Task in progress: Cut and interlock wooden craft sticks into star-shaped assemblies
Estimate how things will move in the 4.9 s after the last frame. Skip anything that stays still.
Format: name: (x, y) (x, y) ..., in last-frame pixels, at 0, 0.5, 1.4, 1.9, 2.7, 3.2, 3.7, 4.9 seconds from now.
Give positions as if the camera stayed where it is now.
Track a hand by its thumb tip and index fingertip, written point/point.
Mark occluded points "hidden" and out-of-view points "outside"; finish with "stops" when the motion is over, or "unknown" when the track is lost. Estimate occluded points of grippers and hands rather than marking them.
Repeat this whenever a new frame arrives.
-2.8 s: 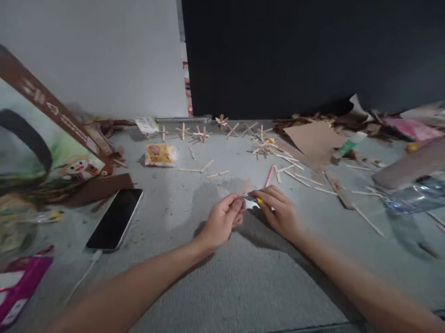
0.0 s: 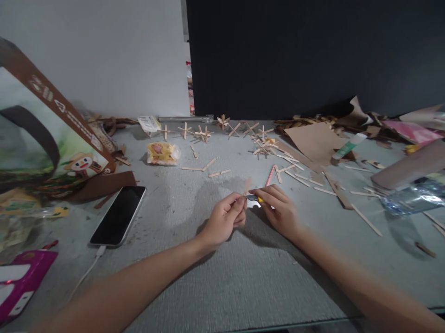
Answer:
yellow utility knife: (260, 200) (260, 202) (262, 198) (263, 199) (265, 220) (266, 222) (268, 223) (262, 203)
wooden craft stick: (246, 191) (247, 191) (236, 188) (236, 187) (240, 190) (240, 190) (239, 188) (245, 190)
left hand: (247, 198)/(244, 210) (247, 199)/(244, 212) (237, 193)/(239, 204) (238, 192)/(236, 194) (241, 197)/(239, 199) (239, 197)/(239, 200) (241, 192)/(236, 198) (245, 192)/(243, 204)
right hand: (258, 201)/(245, 194) (258, 201)/(246, 193) (260, 197)/(250, 191) (256, 201)/(249, 195) (251, 208)/(255, 222) (250, 207)/(249, 218) (255, 207)/(250, 215) (259, 201)/(247, 195)

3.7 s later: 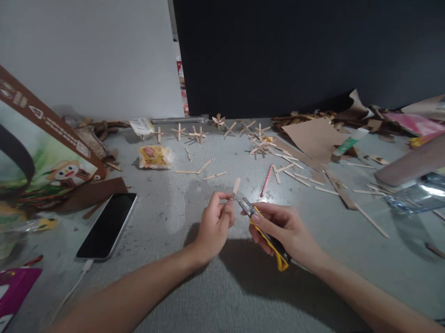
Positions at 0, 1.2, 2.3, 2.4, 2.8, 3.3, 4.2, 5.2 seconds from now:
yellow utility knife: (264, 232) (258, 209) stops
left hand: (235, 198)/(232, 203) (239, 199)/(238, 210) stops
right hand: (250, 215)/(246, 222) (256, 206)/(242, 201) (254, 207)/(241, 200) stops

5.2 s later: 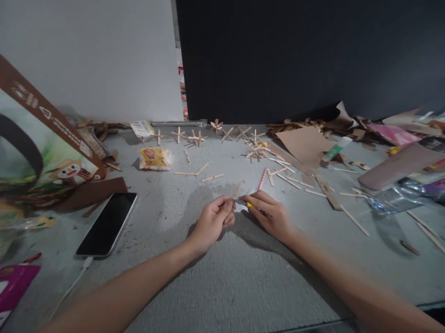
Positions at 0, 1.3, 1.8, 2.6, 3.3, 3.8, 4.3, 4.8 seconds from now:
yellow utility knife: (251, 205) (260, 199) (252, 209) (250, 205) (254, 205) (264, 206) stops
wooden craft stick: (235, 195) (232, 194) (237, 194) (227, 193) (220, 189) (222, 189) (256, 208) (241, 199)
wooden craft stick: (202, 168) (202, 168) (202, 168) (202, 168) (202, 168) (202, 168) (205, 167) (211, 165)
left hand: (236, 199)/(234, 210) (231, 197)/(231, 210) (236, 200)/(236, 211) (229, 198)/(232, 206) (225, 193)/(222, 197) (226, 191)/(221, 198) (257, 214)/(253, 217) (244, 203)/(240, 208)
right hand: (249, 206)/(236, 199) (256, 197)/(248, 191) (249, 207)/(237, 201) (249, 201)/(237, 194) (236, 191)/(235, 191) (216, 178)/(213, 179) (205, 171)/(200, 167) (213, 166)/(214, 166)

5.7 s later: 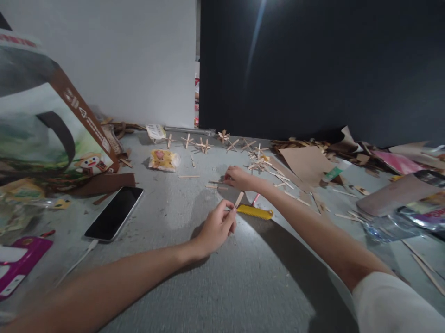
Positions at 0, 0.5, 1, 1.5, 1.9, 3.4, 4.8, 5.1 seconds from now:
wooden craft stick: (236, 203) (230, 199) (221, 193) (218, 192) (220, 193) (229, 200) stops
wooden craft stick: (222, 179) (227, 181) (236, 185) (238, 186) (240, 188) (217, 183) (230, 189) (230, 189)
left hand: (238, 209)/(235, 213) (234, 203)/(230, 205) (226, 195)/(220, 200) (226, 196)/(219, 198) (228, 197)/(221, 198) (232, 208)/(229, 208) (238, 206)/(233, 207) (237, 204)/(231, 205)
right hand: (223, 182)/(224, 183) (232, 186)/(233, 191) (239, 191)/(239, 192) (241, 194)/(241, 194) (242, 199)/(240, 194) (212, 180)/(213, 182) (268, 191)/(272, 192) (269, 183)/(268, 187)

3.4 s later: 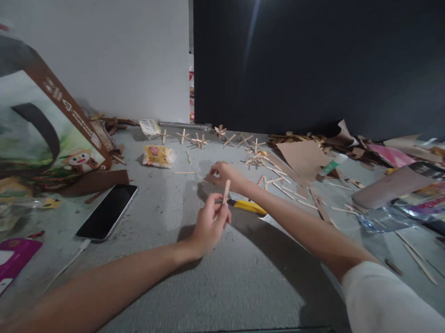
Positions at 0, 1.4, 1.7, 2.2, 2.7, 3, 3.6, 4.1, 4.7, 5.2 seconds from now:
wooden craft stick: (225, 196) (229, 195) (228, 195) (233, 197) (235, 198) (235, 197) (234, 198) (232, 200) (229, 203) (228, 203)
wooden craft stick: (213, 179) (226, 185) stops
wooden craft stick: (266, 183) (270, 186) (272, 184) (255, 182) (251, 186) (249, 186) (248, 187) (243, 192) (234, 199) (233, 202)
left hand: (229, 204)/(226, 204) (234, 202)/(229, 203) (233, 200)/(227, 201) (237, 203)/(231, 205) (238, 204)/(233, 206) (237, 204)/(233, 206) (237, 203)/(232, 206) (235, 201)/(231, 207) stops
right hand: (208, 177)/(209, 178) (265, 187)/(269, 188) (266, 178)/(265, 183) (251, 184)/(251, 190) (249, 187)/(245, 189) (249, 187)/(245, 190) (249, 189)/(246, 193) (244, 197)/(241, 195) (241, 201)/(238, 204) (238, 208)/(231, 209)

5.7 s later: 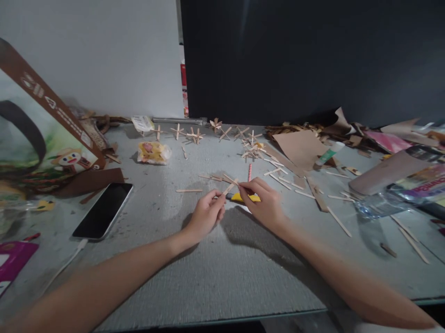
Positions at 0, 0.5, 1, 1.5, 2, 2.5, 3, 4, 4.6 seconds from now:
wooden craft stick: (234, 182) (227, 191) (227, 192) (226, 193) (226, 194) (224, 194) stops
right hand: (241, 187)/(236, 189) (234, 198)/(226, 198) (232, 201)/(224, 199) (233, 199)/(226, 200) (230, 201)/(227, 206) (232, 199)/(225, 200) (227, 204)/(222, 205) (242, 192)/(229, 196) (212, 180)/(215, 180)

